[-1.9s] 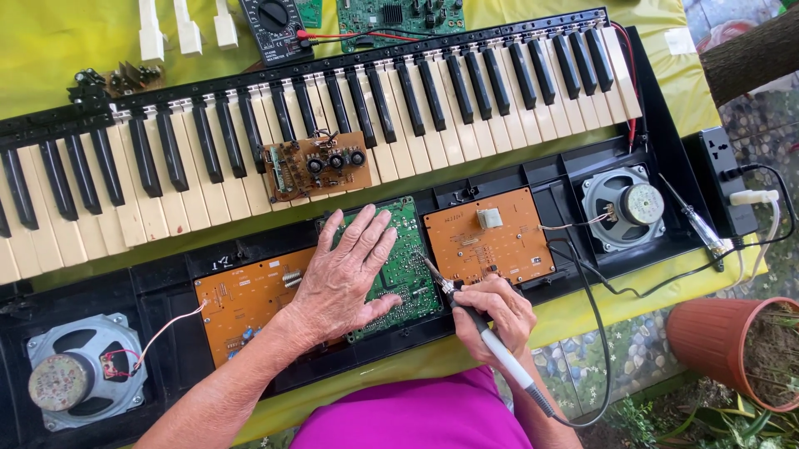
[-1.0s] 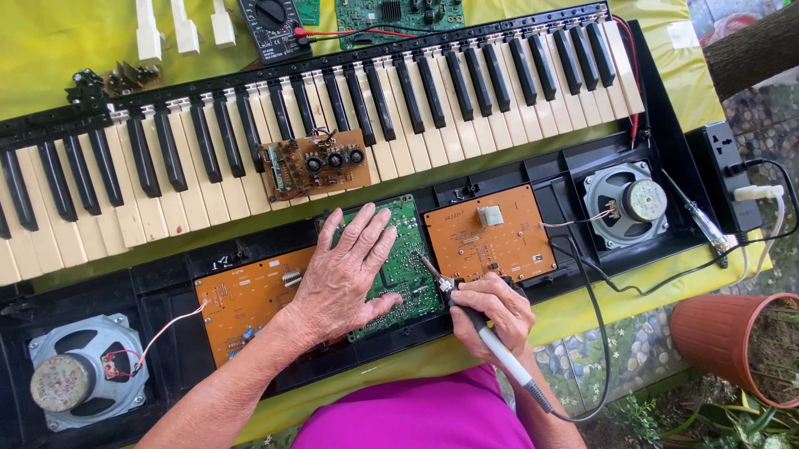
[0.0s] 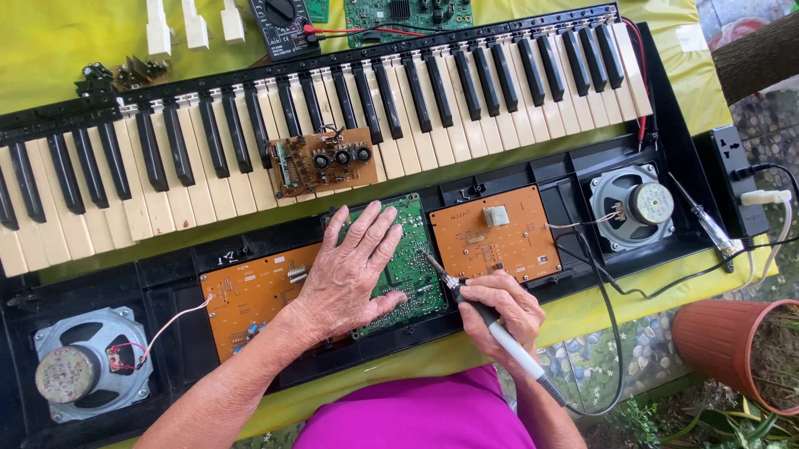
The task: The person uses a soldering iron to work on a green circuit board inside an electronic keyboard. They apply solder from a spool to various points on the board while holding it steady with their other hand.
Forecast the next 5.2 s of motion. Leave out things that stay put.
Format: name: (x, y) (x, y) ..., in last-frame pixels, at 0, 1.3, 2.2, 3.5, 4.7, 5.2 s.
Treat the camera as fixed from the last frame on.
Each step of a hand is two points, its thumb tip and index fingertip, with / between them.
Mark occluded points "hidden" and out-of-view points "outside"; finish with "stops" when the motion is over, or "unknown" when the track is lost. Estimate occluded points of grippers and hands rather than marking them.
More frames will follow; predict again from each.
grey and white soldering iron: (493, 327) (510, 331) stops
right hand: (462, 300)/(461, 291) (483, 308)/(477, 305) (479, 302)/(475, 301) (473, 303)/(474, 301) (480, 305)/(478, 302) (482, 304)/(480, 301)

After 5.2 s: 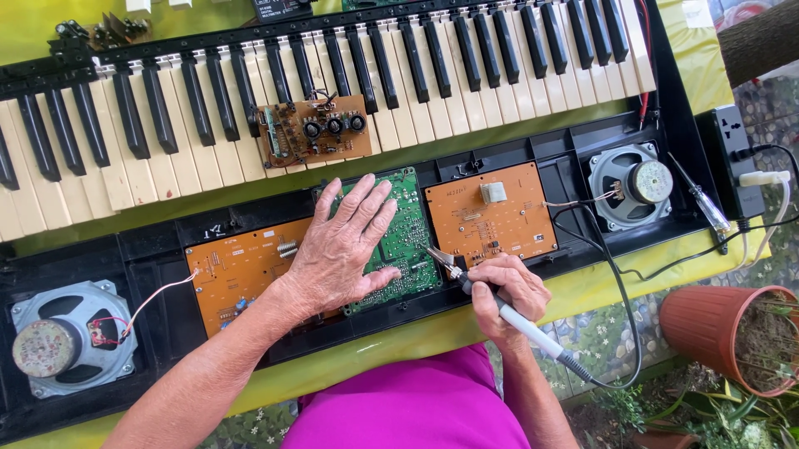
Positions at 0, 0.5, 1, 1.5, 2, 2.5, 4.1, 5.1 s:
grey and white soldering iron: (502, 308) (503, 306) (503, 307) (505, 309) (509, 310) (508, 293) (533, 297) (461, 312)
yellow solder spool: hidden hidden hidden hidden hidden outside outside (322, 320)
right hand: (476, 281)/(474, 279) (479, 276)/(475, 276) (476, 276)/(473, 275) (484, 280)/(478, 278) (487, 278)/(479, 279) (500, 297)/(502, 267) (504, 272)/(509, 257) (413, 304)/(421, 285)

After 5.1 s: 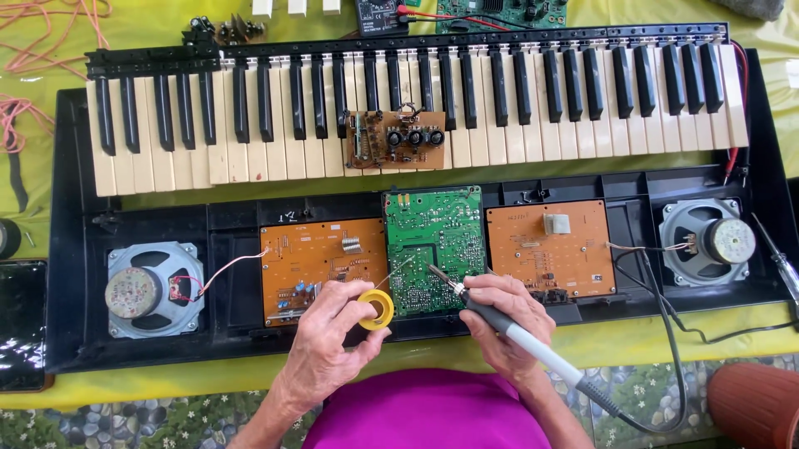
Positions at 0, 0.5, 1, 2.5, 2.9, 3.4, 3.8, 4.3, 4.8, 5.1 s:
grey and white soldering iron: (509, 328) (505, 321) (498, 326) (484, 330) (515, 304) (506, 317) (503, 320) (494, 327) stops
yellow solder spool: (375, 309) (378, 305) (375, 305) (377, 350) (350, 311) (370, 300) stops
left hand: (386, 324)/(374, 315) (389, 318)/(377, 312) (387, 318)/(374, 312) (381, 370)/(390, 325) (365, 326)/(355, 287) (383, 314)/(376, 277) stops
right hand: (463, 312)/(473, 295) (460, 302)/(470, 288) (454, 309)/(461, 294) (450, 314)/(441, 307) (472, 291)/(477, 280) (463, 300)/(474, 288) (458, 308)/(469, 294) (452, 318)/(458, 299) (463, 317)/(460, 302) (462, 316)/(460, 302)

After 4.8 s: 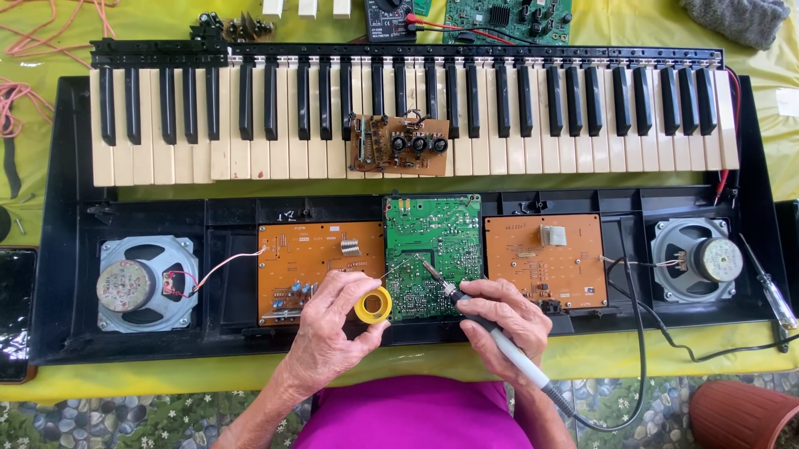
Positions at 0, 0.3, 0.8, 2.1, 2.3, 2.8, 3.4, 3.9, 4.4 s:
right hand: (463, 322)/(461, 307) (462, 321)/(460, 307) (462, 321)/(459, 306) (459, 325)/(458, 309) (457, 327)/(455, 311) (450, 328)/(450, 311) (449, 331)/(450, 312) stops

